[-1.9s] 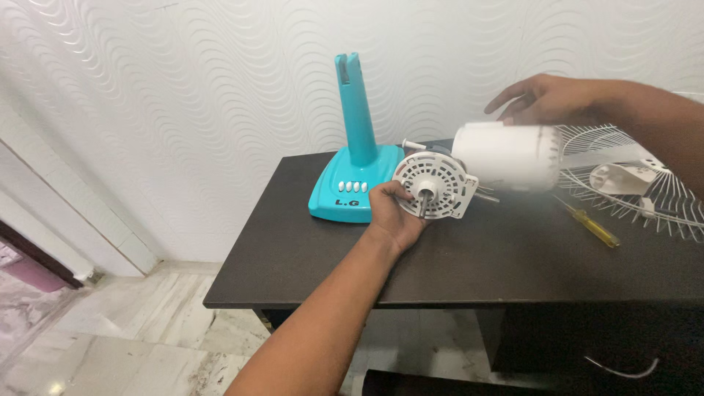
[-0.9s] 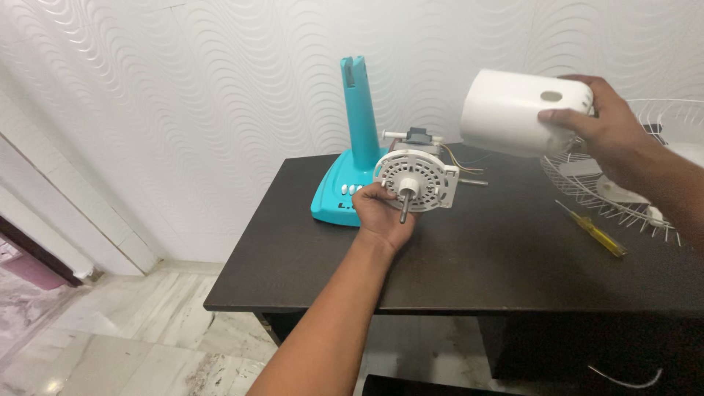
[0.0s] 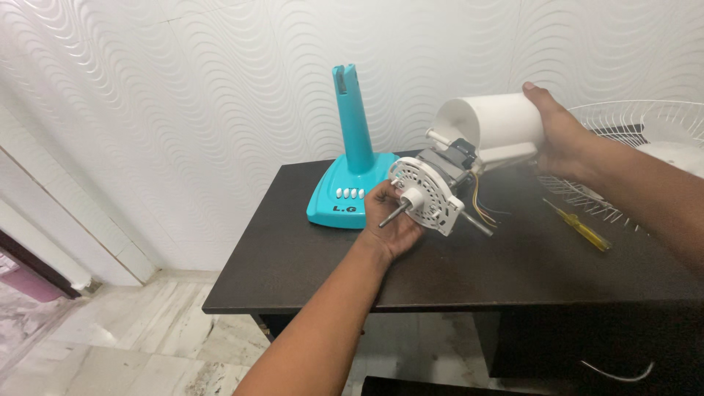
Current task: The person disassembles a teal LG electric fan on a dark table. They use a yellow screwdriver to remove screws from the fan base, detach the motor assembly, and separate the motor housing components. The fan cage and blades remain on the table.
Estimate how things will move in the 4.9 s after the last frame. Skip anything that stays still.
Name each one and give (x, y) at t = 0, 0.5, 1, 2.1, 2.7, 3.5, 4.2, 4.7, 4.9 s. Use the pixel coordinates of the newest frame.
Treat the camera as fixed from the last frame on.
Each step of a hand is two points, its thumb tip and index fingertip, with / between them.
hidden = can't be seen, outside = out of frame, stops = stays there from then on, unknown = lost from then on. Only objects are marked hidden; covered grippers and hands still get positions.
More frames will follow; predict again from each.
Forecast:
fan motor with white vented front plate: (436, 185) (421, 176) (423, 182) (448, 167) (421, 196) (416, 204) (438, 160) (427, 165) (434, 161)
white plastic motor housing cover: (492, 132) (480, 148) (485, 174) (500, 186) (470, 172) (457, 174) (480, 156) (468, 171) (477, 168)
left hand: (399, 190)/(428, 169) (387, 159)/(418, 156) (395, 164)/(420, 166) (470, 173)/(448, 162) (400, 158)/(450, 166) (400, 162)/(442, 166) (430, 172)/(428, 158) (438, 172)/(414, 154) (442, 176)/(402, 152)
right hand: (522, 87)/(503, 112) (507, 101)/(493, 128) (510, 135)/(500, 161) (548, 157)/(507, 171) (487, 147)/(497, 134) (480, 139)/(477, 136) (518, 112)/(510, 134) (502, 142)/(476, 156) (508, 145)/(473, 160)

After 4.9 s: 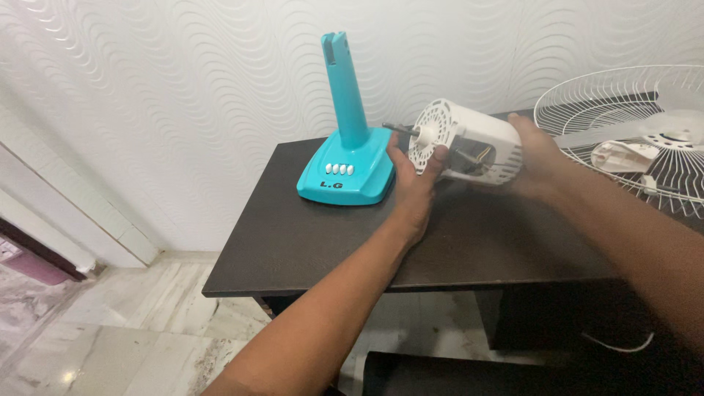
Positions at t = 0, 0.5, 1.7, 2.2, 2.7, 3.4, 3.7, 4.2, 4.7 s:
fan motor with white vented front plate: (436, 137) (450, 133) (457, 118) (460, 129) (458, 132) (446, 135) (446, 135) (450, 140) (450, 141)
white plastic motor housing cover: (482, 145) (496, 156) (465, 152) (467, 161) (471, 142) (476, 115) stops
left hand: (444, 153)/(402, 130) (484, 178)/(404, 112) (438, 111)/(437, 106) (437, 116)/(436, 110) (431, 112)/(434, 107) (423, 112)/(431, 115) (418, 110)/(430, 114) (408, 116)/(444, 122) (412, 113)/(445, 121)
right hand: (515, 119)/(478, 137) (523, 131)/(495, 157) (488, 113)/(468, 114) (489, 112)/(468, 115) (487, 107)/(469, 107) (471, 125)/(482, 106) (468, 124)/(483, 104) (476, 124)/(484, 107) (475, 123)/(484, 106)

